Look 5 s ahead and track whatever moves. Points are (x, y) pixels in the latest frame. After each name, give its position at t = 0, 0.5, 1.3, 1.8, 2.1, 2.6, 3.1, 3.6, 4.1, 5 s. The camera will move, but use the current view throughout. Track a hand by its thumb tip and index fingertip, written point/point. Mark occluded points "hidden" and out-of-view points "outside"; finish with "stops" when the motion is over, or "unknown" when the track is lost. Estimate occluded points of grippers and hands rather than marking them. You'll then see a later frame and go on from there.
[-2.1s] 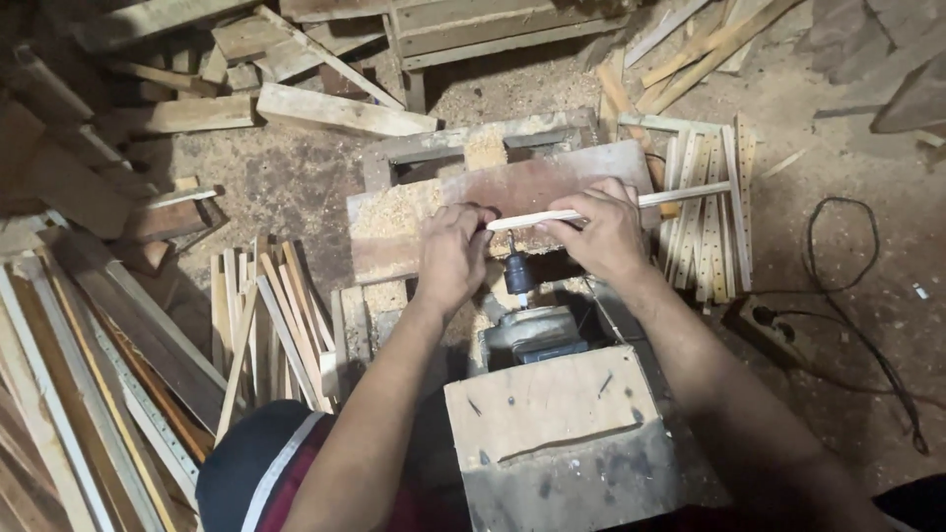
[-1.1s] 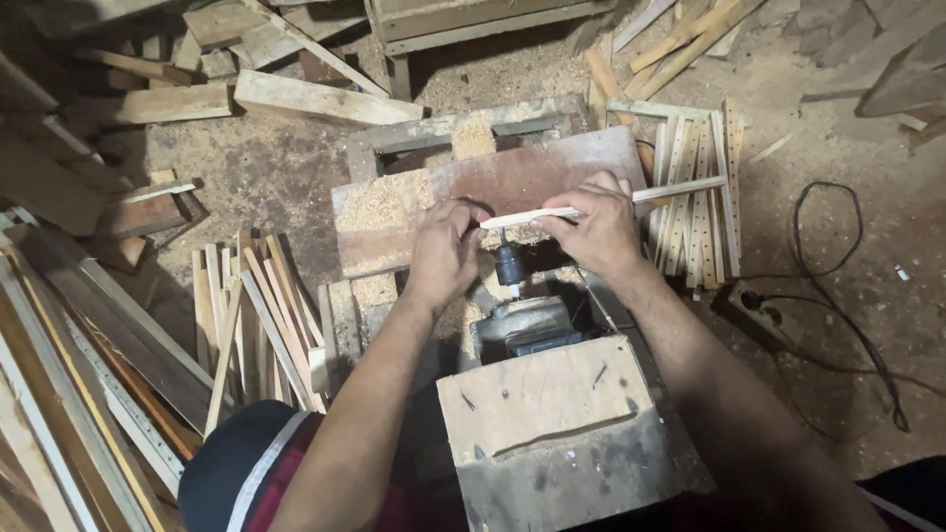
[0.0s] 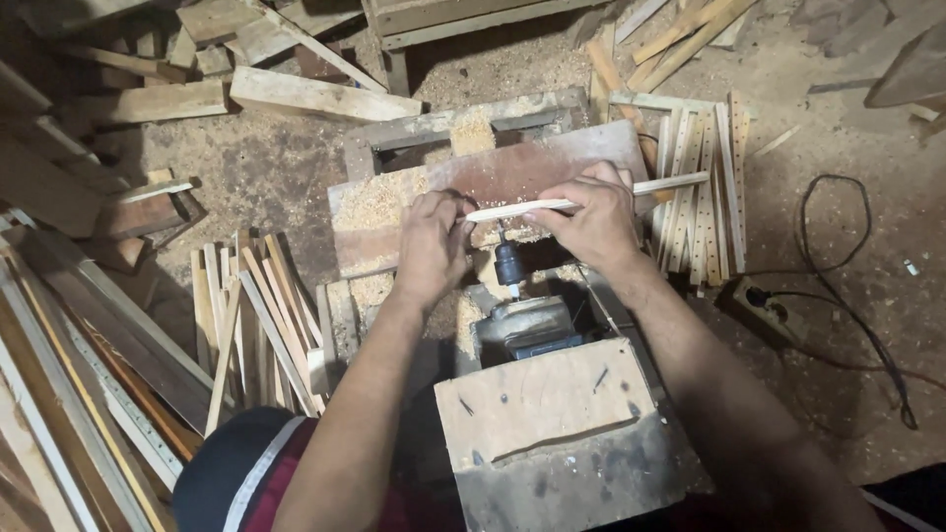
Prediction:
pale thin wooden strip: (585, 198) (582, 200) (557, 196) (563, 199) (561, 202) (550, 198) (549, 198) (547, 204) (537, 195) (526, 205)
left hand: (469, 225)/(467, 218) (473, 231)/(470, 227) (449, 228)/(448, 221) (454, 231)/(451, 226) (454, 232)/(451, 229) (472, 219)/(469, 206) (468, 223)/(462, 218) (469, 228)/(462, 223) (458, 219)/(452, 211) (461, 228)/(456, 223)

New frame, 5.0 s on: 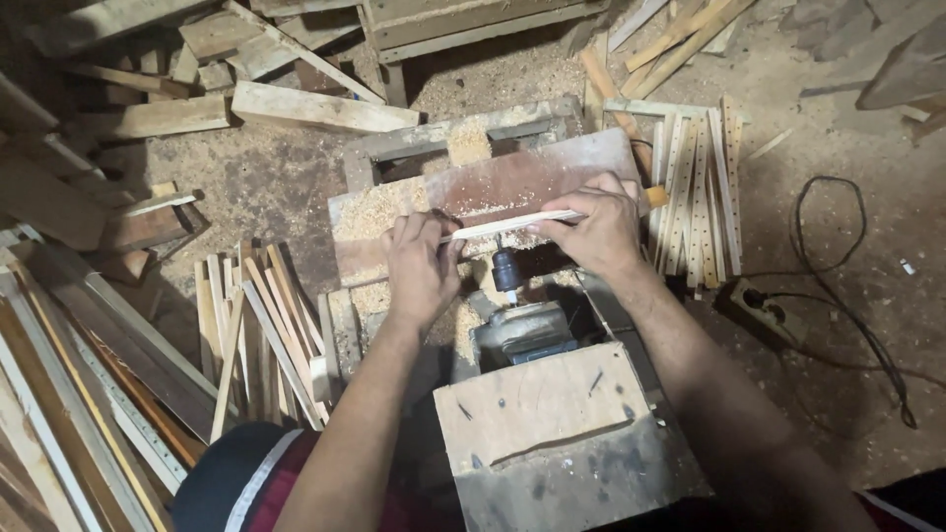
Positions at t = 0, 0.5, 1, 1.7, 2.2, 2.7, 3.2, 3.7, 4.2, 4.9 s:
pale thin wooden strip: (523, 222) (515, 223) (494, 221) (496, 229) (481, 218) (474, 227) (477, 236) (457, 229) (455, 233) (438, 219)
left hand: (459, 244)/(454, 239) (459, 242)/(454, 237) (456, 239)/(453, 230) (458, 246)/(455, 242) (453, 235)/(455, 225) (459, 239)/(454, 232) (460, 249)/(456, 245) (466, 237)/(462, 226) (465, 238)/(459, 234) (455, 229)/(453, 218)

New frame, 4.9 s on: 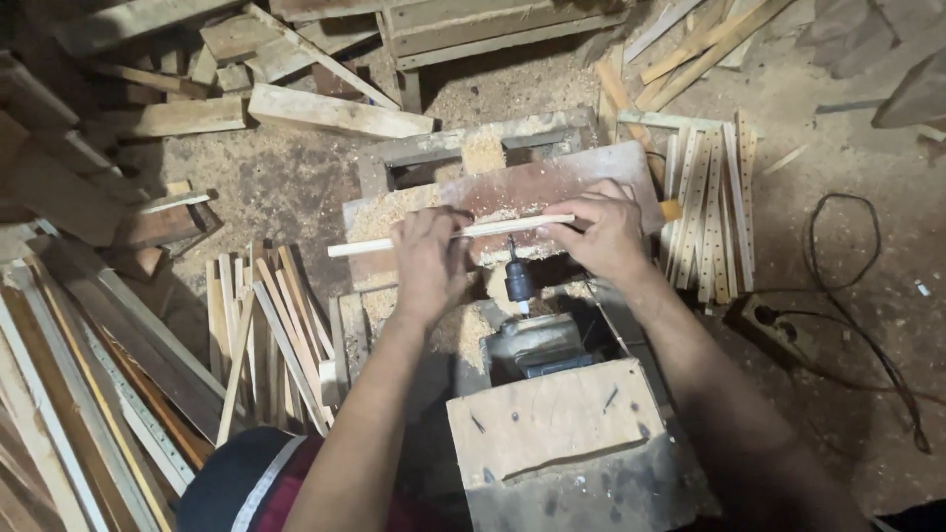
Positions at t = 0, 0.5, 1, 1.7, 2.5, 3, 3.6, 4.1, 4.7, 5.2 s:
pale thin wooden strip: (451, 233) (443, 250) (446, 256) (423, 244) (424, 247) (410, 247) (403, 257) (408, 264) (568, 104) (717, 195)
left hand: (468, 244)/(466, 233) (477, 250)/(474, 243) (478, 256)/(474, 250) (478, 247)/(474, 239) (475, 250)/(472, 241) (470, 249)/(471, 237) (481, 250)/(477, 244) (481, 253)/(478, 249) (618, 180)/(631, 146) (741, 258)/(742, 223)
right hand: (545, 233)/(549, 217) (539, 237)/(542, 226) (544, 244)/(550, 228) (537, 240)/(536, 225) (537, 236)/(542, 222) (536, 234)/(533, 222) (532, 235)/(531, 230) (535, 239)/(536, 233) (658, 209)/(659, 193) (721, 263)/(727, 259)

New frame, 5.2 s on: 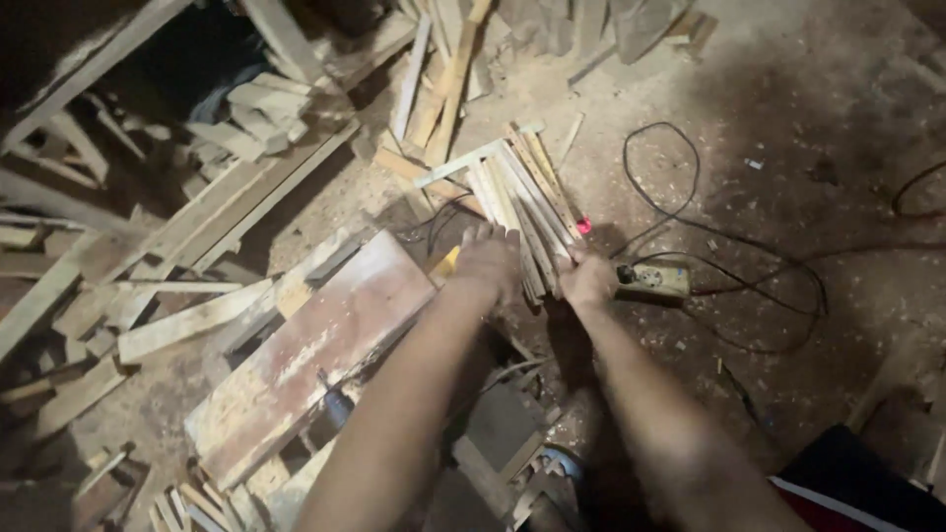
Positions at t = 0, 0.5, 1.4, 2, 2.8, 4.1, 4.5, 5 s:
pale thin wooden strip: (550, 197) (589, 186) stops
pale thin wooden strip: hidden hidden outside outside (301, 382) (384, 321) (383, 324) (378, 328)
left hand: (519, 277)/(509, 246) (399, 305)/(394, 271) outside outside (220, 481)/(218, 470) (303, 400)/(304, 391) (296, 400)/(304, 395) (301, 406)/(298, 399)
right hand: (563, 261)/(569, 253) (482, 262)/(486, 243) outside outside (309, 396)/(295, 383) (366, 354)/(357, 340) (364, 352)/(355, 344) (364, 356)/(351, 345)

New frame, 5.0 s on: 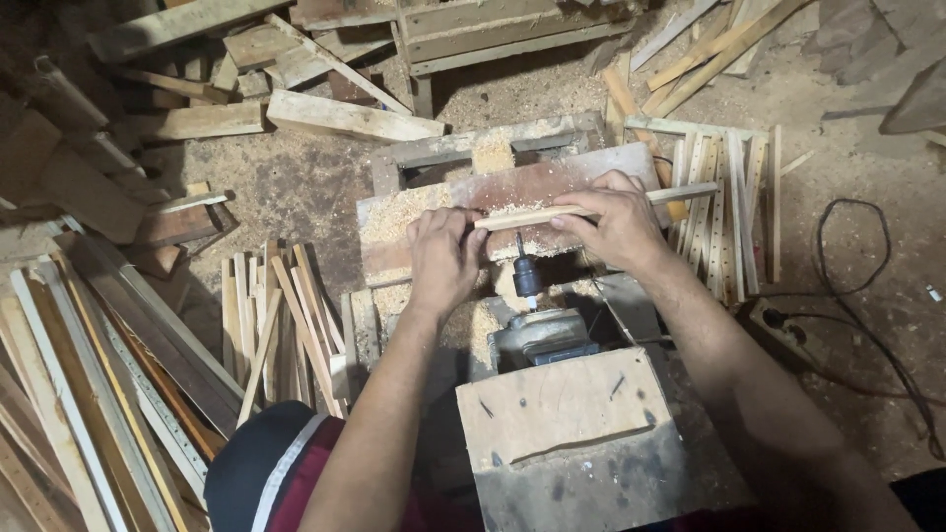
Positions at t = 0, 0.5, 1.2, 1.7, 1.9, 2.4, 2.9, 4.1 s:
left hand: (483, 234)/(479, 225) (484, 239)/(483, 231) (485, 242)/(482, 236) (491, 249)/(486, 243) (492, 239)/(489, 230) (501, 237)/(499, 229) (502, 241)/(500, 234) (480, 238)/(478, 229)
right hand: (562, 223)/(560, 206) (563, 228)/(568, 212) (563, 230)/(567, 218) (569, 237)/(574, 225) (569, 229)/(569, 215) (563, 225)/(568, 208) (563, 229)/(569, 214) (569, 225)/(576, 208)

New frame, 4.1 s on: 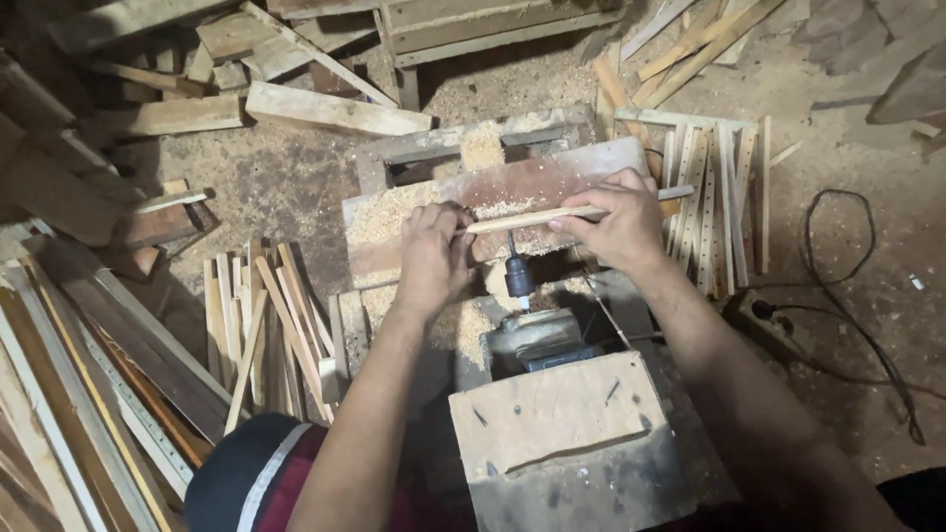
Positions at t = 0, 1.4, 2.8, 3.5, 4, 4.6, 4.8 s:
pale thin wooden strip: (573, 211) (552, 219) (536, 221) (526, 226) (526, 228) (504, 228) (504, 229)

